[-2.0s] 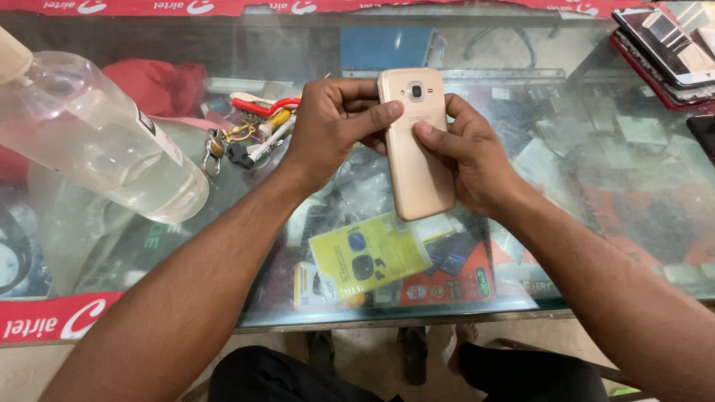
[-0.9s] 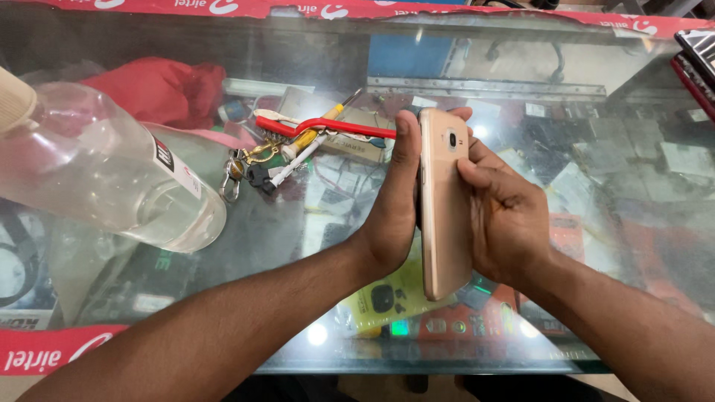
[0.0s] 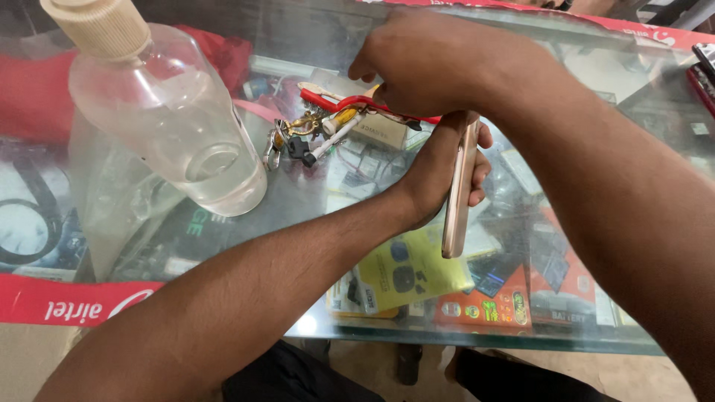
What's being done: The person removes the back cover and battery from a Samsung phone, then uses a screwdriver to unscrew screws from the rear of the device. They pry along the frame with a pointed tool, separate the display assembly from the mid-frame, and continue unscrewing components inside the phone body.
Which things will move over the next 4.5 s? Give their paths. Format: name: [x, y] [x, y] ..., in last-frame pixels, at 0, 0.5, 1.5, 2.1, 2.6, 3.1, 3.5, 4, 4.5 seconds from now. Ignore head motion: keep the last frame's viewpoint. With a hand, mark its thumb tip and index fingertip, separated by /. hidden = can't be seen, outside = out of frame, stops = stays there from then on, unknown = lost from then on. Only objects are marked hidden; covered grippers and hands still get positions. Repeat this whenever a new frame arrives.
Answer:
Samsung phone body: [460, 185] [456, 191] [453, 190] [454, 192] [453, 195] [453, 194] [450, 174] [441, 130] [479, 147]
gold phone back cover: [463, 185] [460, 191] [458, 190] [457, 192] [458, 195] [457, 194] [453, 174] [445, 130] [486, 147]
white screwdriver with black cap: [334, 138] [334, 138] [334, 138] [334, 138] [336, 158] [342, 154] [429, 147] [586, 133] [618, 175]
red-handled wire brush: [360, 103] [343, 116] [326, 97] [325, 119] [330, 107] stops
left hand: [466, 98]/[483, 141] [461, 100]/[477, 139] [452, 100]/[473, 134] [457, 109]/[467, 137] [461, 128]/[469, 160] [461, 123]/[474, 157] [457, 93]/[473, 107] [424, 50]/[453, 47] [475, 73]/[480, 55]
right hand: [395, 93]/[360, 76] [374, 104]/[341, 99] [345, 84]/[311, 83] [356, 92]/[328, 99] [366, 154]/[333, 143] [354, 155]/[332, 143] outside/[487, 15] [535, 88]/[507, 89] [535, 112]/[559, 105]

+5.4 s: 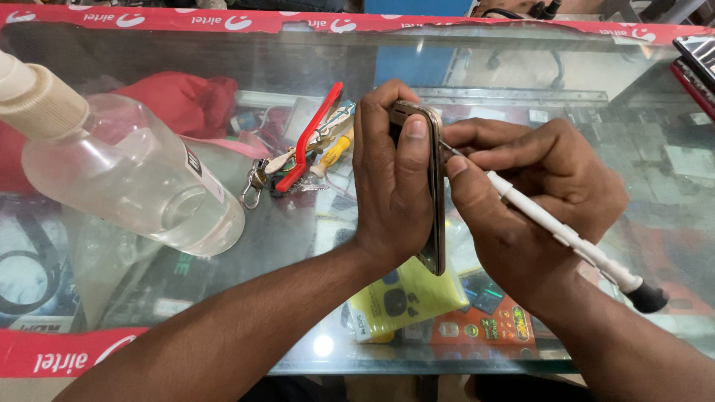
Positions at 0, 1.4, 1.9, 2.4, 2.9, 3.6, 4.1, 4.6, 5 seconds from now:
Samsung phone body: [431, 190] [368, 129] [319, 94] [324, 105] [328, 109] [424, 195] [435, 202] [436, 204] [441, 203]
gold phone back cover: [439, 190] [371, 129] [323, 94] [328, 105] [332, 109] [430, 195] [441, 202] [441, 204] [449, 203]
white screwdriver with black cap: [553, 227] [519, 107] [393, 135] [393, 135] [393, 135] hidden hidden hidden hidden
yellow screwdriver: [335, 152] [335, 152] [335, 152] [357, 136] [367, 154] [556, 170] [573, 222] [573, 229] [585, 234]
left hand: [413, 123]/[416, 112] [320, 56]/[354, 62] [237, 2]/[302, 46] [244, 19]/[307, 55] [253, 32]/[309, 62] [393, 114]/[405, 106] [411, 125]/[417, 108] [412, 132]/[416, 112] [416, 136]/[420, 119]
right hand: [455, 153]/[485, 158] [447, 116]/[454, 101] [382, 160]/[377, 143] [363, 140]/[363, 124] [373, 163]/[359, 146] [502, 146]/[499, 136] [491, 173]/[530, 172] [479, 172]/[504, 166] [480, 169]/[511, 166]

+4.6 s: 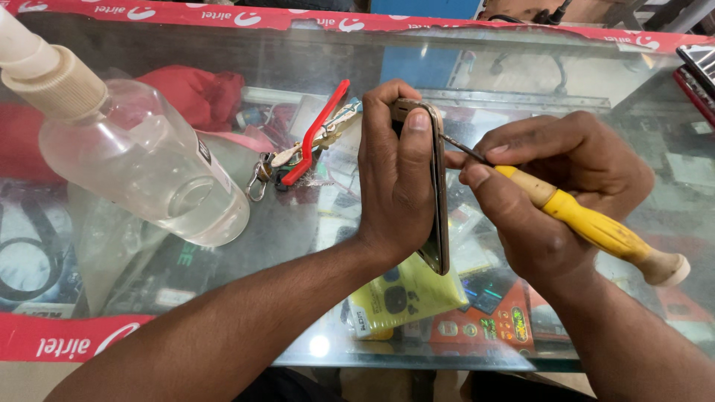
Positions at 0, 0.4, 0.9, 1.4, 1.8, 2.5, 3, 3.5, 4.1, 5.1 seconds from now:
Samsung phone body: [437, 190] [442, 189] [448, 187] [428, 186] [396, 156] [448, 125] [495, 136] [494, 131] [507, 141] [508, 163]
gold phone back cover: [442, 190] [450, 189] [456, 187] [433, 186] [400, 156] [448, 125] [495, 136] [493, 134] [503, 146] [504, 165]
yellow screwdriver: [567, 209] [579, 210] [596, 212] [608, 144] [422, 165] [431, 187] stops
left hand: [416, 118]/[420, 102] [420, 122]/[424, 109] [435, 116]/[423, 105] [405, 102]/[424, 109] [397, 68]/[418, 85] [438, 42]/[447, 56] [488, 79]/[484, 49] [478, 105]/[453, 78] [475, 132]/[462, 99] [490, 157]/[477, 104]
right hand: [479, 156]/[504, 151] [481, 152]/[510, 150] [488, 146]/[517, 148] [508, 108]/[522, 121] [439, 131]/[436, 123] [450, 127]/[452, 93] [573, 96]/[445, 98] [579, 154]/[466, 86] [548, 220]/[498, 48] [532, 251]/[504, 68]

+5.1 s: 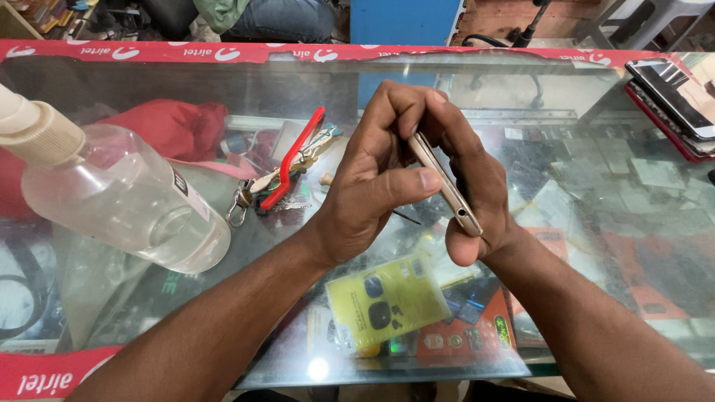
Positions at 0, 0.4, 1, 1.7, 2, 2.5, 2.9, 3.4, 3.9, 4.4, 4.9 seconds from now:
Samsung phone body: [446, 184] [442, 196] [446, 170] [457, 147] [444, 152] [435, 158] [433, 156] [424, 165] [451, 160] [444, 145] [438, 172]
gold phone back cover: [442, 186] [437, 198] [441, 173] [453, 150] [440, 154] [431, 161] [426, 162] [417, 165] [405, 130] [356, 156] [349, 158]
left hand: [425, 181]/[415, 134] [423, 191]/[414, 150] [439, 161]/[412, 130] [463, 182]/[422, 86] [452, 182]/[398, 100] [444, 172]/[397, 102] [437, 145]/[395, 93] [392, 124]/[386, 109] [369, 87]/[367, 69] [351, 90]/[357, 84] [340, 99]/[347, 92]
right hand: [468, 263]/[442, 99] [457, 275]/[443, 106] [452, 247]/[454, 91] [508, 184]/[428, 100] [491, 187]/[411, 112] [499, 146]/[414, 124] [504, 110]/[398, 112] [483, 84]/[376, 125] [490, 78]/[396, 97] [447, 132]/[404, 120] [441, 146]/[433, 121]

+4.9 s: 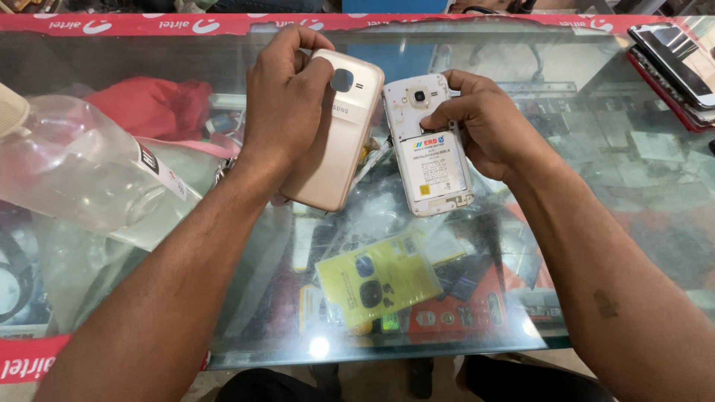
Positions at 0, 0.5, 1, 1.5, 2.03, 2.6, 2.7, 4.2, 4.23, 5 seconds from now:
Samsung phone body: [427, 144] [438, 173] [427, 186] [423, 186] [423, 186] [423, 186] [423, 186] [404, 194] stops
gold phone back cover: [333, 131] [332, 129] [335, 130] [334, 122] [152, 355] [39, 281] stops
white screwdriver with black cap: [373, 160] [373, 160] [373, 160] [373, 160] [373, 160] [373, 160] [373, 160] [345, 128] [345, 128] [399, 123]
left hand: [319, 65]/[326, 58] [318, 68]/[324, 57] [321, 71]/[324, 59] [320, 70]/[322, 49] outside/[175, 380] [73, 350]/[92, 337] [75, 349]/[88, 332] [319, 168]/[319, 158] [321, 169]/[319, 159] [403, 180]/[398, 167]
right hand: [429, 116]/[421, 90] [440, 156]/[437, 126] [426, 170]/[424, 130] [430, 126]/[432, 118] [437, 107]/[435, 110] [433, 108]/[434, 111] [431, 116]/[433, 110] [417, 157]/[414, 139] [417, 156]/[415, 139] [408, 111]/[394, 87]

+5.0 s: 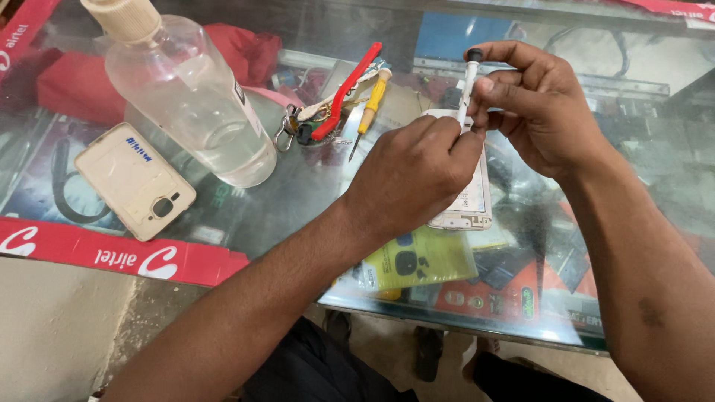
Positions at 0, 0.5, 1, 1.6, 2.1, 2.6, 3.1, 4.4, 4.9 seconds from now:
Samsung phone body: [466, 185] [466, 185] [466, 185] [466, 185] [466, 185] [466, 185] [466, 185] [445, 181] [442, 181]
gold phone back cover: [135, 181] [135, 181] [135, 181] [233, 176] [219, 179] [228, 180] [235, 160] [244, 154] [244, 154]
white screwdriver with black cap: [467, 95] [519, 80] [517, 80] [532, 72] [528, 84] [525, 95] [526, 87] [511, 63] [498, 73]
clear plastic spray bottle: [188, 98] [182, 93] [157, 32] [172, 58] stops
left hand: [462, 151]/[460, 137] [235, 139]/[148, 100] [184, 87]/[117, 64] [265, 199]/[261, 171] [220, 193]/[223, 169] [246, 188]/[215, 169] [267, 195]/[222, 166] [438, 166]/[438, 128] [434, 165]/[438, 123]
right hand: [481, 82]/[470, 57] [529, 50]/[520, 44] [530, 45]/[521, 35] [527, 49]/[518, 53] unknown

